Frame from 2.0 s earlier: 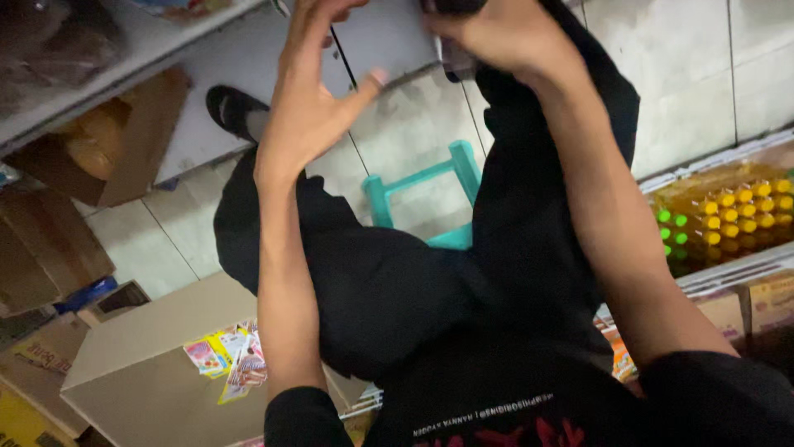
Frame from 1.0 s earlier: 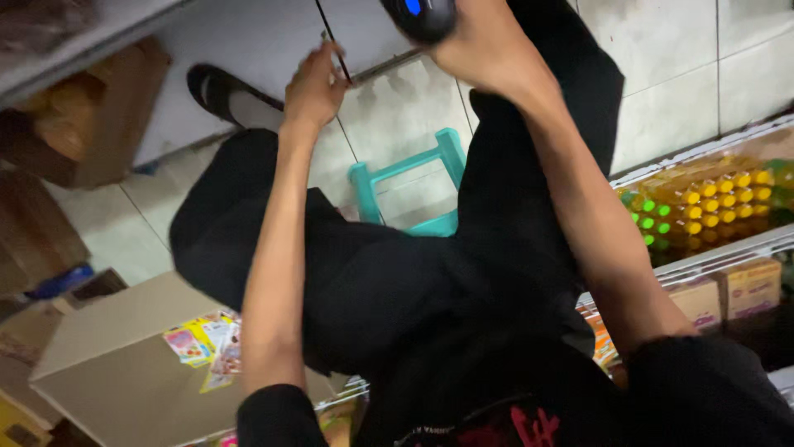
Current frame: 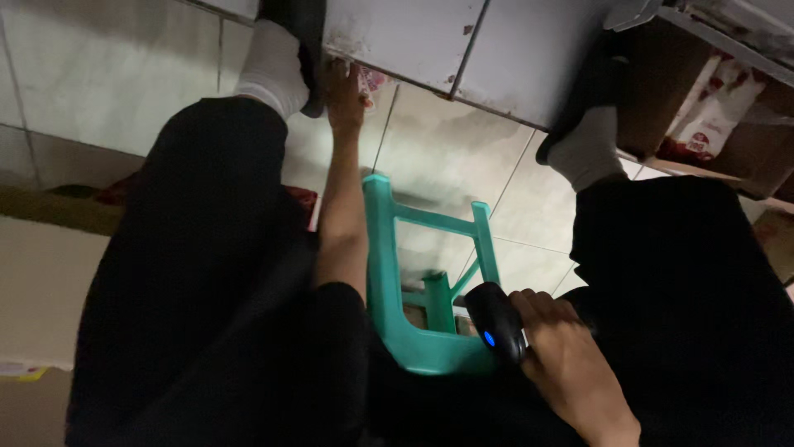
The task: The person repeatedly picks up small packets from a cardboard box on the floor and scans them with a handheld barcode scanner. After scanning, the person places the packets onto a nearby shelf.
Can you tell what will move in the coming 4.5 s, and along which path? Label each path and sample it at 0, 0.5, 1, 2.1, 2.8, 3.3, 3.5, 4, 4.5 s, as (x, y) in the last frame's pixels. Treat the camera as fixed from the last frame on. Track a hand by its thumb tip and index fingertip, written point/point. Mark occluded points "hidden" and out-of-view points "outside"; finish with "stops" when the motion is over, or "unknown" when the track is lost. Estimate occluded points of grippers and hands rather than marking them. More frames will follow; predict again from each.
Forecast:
black handheld barcode scanner: (496, 323) (512, 317) (697, 244) (777, 301) outside outside outside outside (670, 306)
pink and white jelly powder packet: (365, 82) (397, 130) (522, 239) (726, 46) (749, 163) outside (785, 227) (698, 286) (562, 160)
pink and white jelly powder packet: hidden hidden (612, 240) (639, 402) (714, 287) (727, 294) (777, 299) (792, 369) (710, 413)
left hand: (376, 80)/(362, 51) (400, 117)/(394, 98) (537, 243)/(552, 200) outside/(726, 141) (793, 199)/(742, 176) outside outside (461, 106)/(457, 98) (443, 149)/(458, 123)
right hand: (527, 363)/(507, 303) (539, 350)/(526, 296) (642, 260)/(654, 241) (674, 355)/(673, 295) outside outside outside outside (681, 365)/(689, 301)

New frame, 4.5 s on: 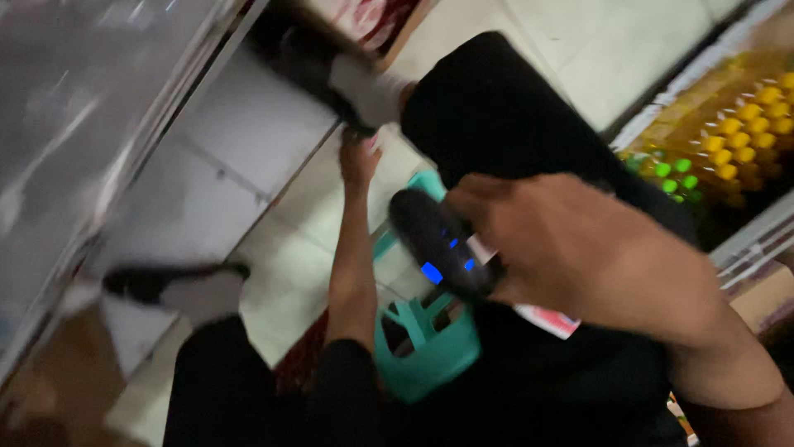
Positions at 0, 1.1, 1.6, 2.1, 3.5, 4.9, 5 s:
black handheld barcode scanner: (437, 243) (373, 79) (292, 88) (170, 137) (250, 107) (210, 268) (215, 250)
pink and white jelly powder packet: (536, 310) (434, 181) (384, 188) (288, 238) (179, 220) (123, 228) (123, 257)
right hand: (481, 285)/(464, 217) (356, 152)/(390, 106) (302, 173)/(326, 106) (196, 216)/(228, 155) (226, 203)/(249, 169) (220, 321)/(246, 291) (203, 311)/(224, 274)

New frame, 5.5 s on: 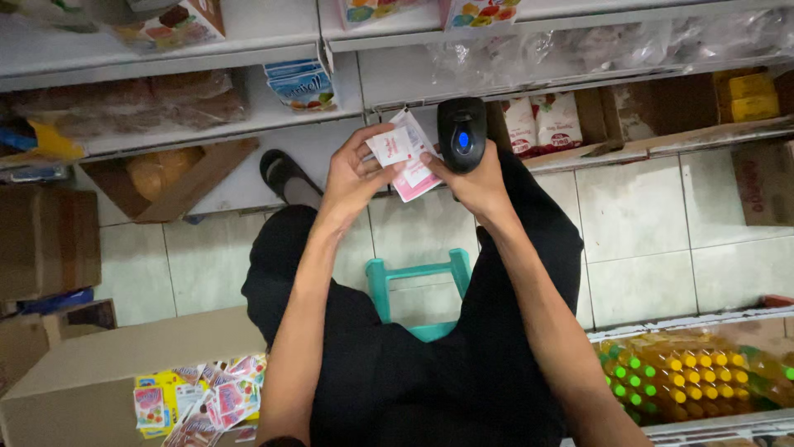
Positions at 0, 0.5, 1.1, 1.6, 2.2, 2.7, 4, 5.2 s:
black handheld barcode scanner: (462, 133) (416, 167) (468, 128) (513, 101) (549, 76) (558, 83) (375, 337) (489, 138)
pink and white jelly powder packet: (406, 155) (385, 114) (415, 134) (478, 78) outside outside hidden hidden
pink and white jelly powder packet: hidden hidden hidden hidden hidden hidden (251, 357) (442, 155)
left hand: (393, 154)/(390, 121) (366, 112)/(367, 96) (395, 124)/(387, 103) (438, 107)/(469, 80) outside outside (288, 332)/(266, 335) (445, 189)/(414, 151)
right hand: (423, 153)/(438, 151) (401, 198)/(421, 196) (436, 152)/(456, 143) (480, 131)/(476, 102) (512, 101)/(506, 84) (523, 98)/(519, 88) (418, 386)/(375, 382) (455, 163)/(463, 156)

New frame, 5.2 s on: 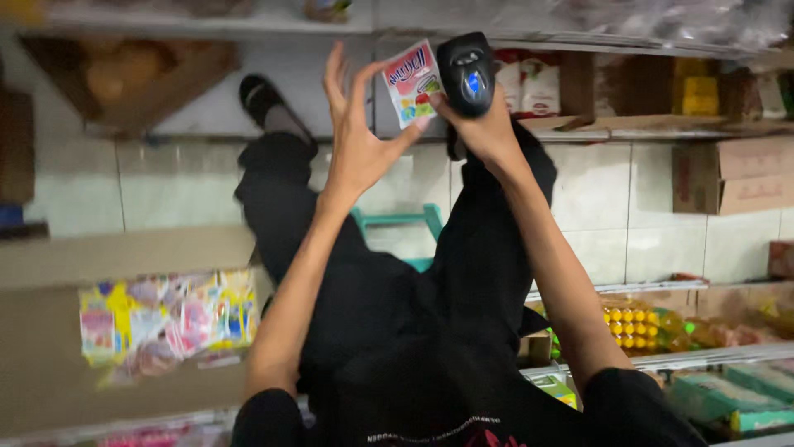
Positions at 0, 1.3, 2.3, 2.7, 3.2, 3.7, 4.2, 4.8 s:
black handheld barcode scanner: (466, 75) (443, 106) (507, 68) (543, 55) (572, 54) (586, 36) (587, 42) (448, 126)
pink and white jelly powder packet: (413, 83) (437, 35) (462, 73) (481, 45) outside outside outside outside
left hand: (411, 121)/(383, 68) (412, 30)/(400, 11) (448, 57)/(442, 36) (472, 102)/(488, 54) (483, 4)/outside outside outside (283, 247)/(254, 225)
right hand: (426, 96)/(435, 91) (433, 135)/(448, 130) (467, 80)/(476, 79) (488, 73)/(511, 69) (549, 47)/(529, 43) (569, 35)/(553, 39) (568, 37)/(556, 44) (435, 147)/(428, 148)

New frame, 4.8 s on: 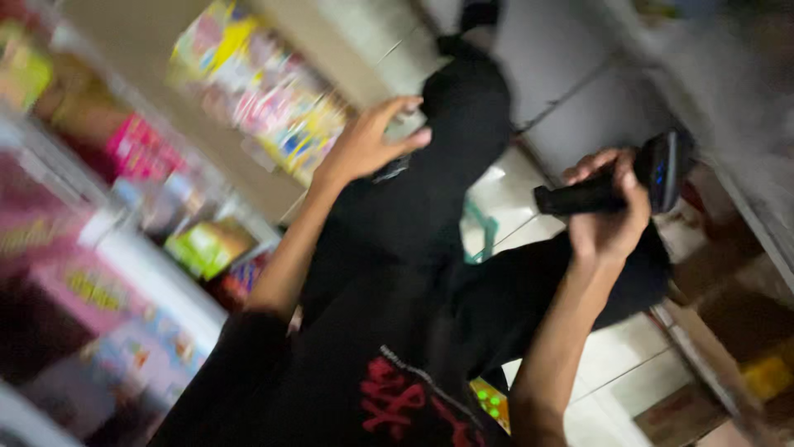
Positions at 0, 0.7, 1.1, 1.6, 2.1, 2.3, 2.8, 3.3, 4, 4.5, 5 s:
black handheld barcode scanner: (658, 174) (382, 188) (418, 210) (676, 158) (733, 161) outside (775, 168) (764, 162) (786, 174) outside outside
pink and white jelly powder packet: hidden hidden (271, 115) (597, 128) (682, 153) (708, 157) (712, 155) (776, 83) (737, 136) outside outside
left hand: (414, 137)/(414, 100) (295, 127)/(270, 107) (282, 119)/(265, 99) (581, 102)/(581, 77) (761, 49)/(765, 36) (793, 59)/outside (718, 152)/(764, 136) (749, 94)/outside outside outside outside
right hand: (629, 178)/(616, 176) (362, 203)/(367, 205) (391, 222)/(395, 221) (620, 152)/(638, 150) (701, 171)/(719, 162) (732, 180)/(750, 177) (732, 154)/(745, 155) (719, 158)/(716, 173) (734, 154)/(775, 152) outside outside

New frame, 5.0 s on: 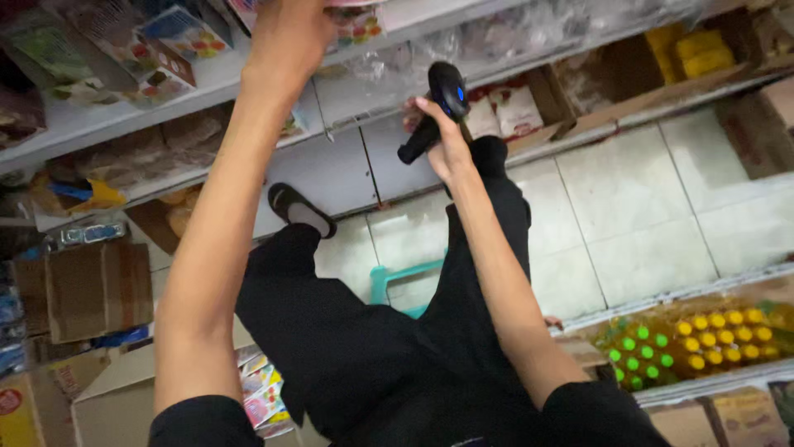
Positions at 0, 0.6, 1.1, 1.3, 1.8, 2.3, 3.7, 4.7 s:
black handheld barcode scanner: (447, 92) (456, 91) (438, 108) (436, 112) (437, 100) (421, 120) (339, 271) (427, 71)
pink and white jelly powder packet: (347, 10) outside outside outside (338, 16) hidden hidden outside
pink and white jelly powder packet: hidden hidden hidden hidden hidden hidden (256, 317) (397, 108)
left hand: (321, 11)/outside (350, 10)/outside (350, 24)/outside outside (366, 61)/(359, 20) (358, 131)/(351, 115) (254, 324)/(221, 340) (398, 132)/(380, 98)
right hand: (424, 104)/(419, 105) (440, 101)/(438, 106) (417, 135)/(415, 134) (407, 134)/(410, 124) (406, 127)/(407, 120) (395, 135)/(394, 137) (322, 301)/(323, 296) (418, 109)/(428, 102)

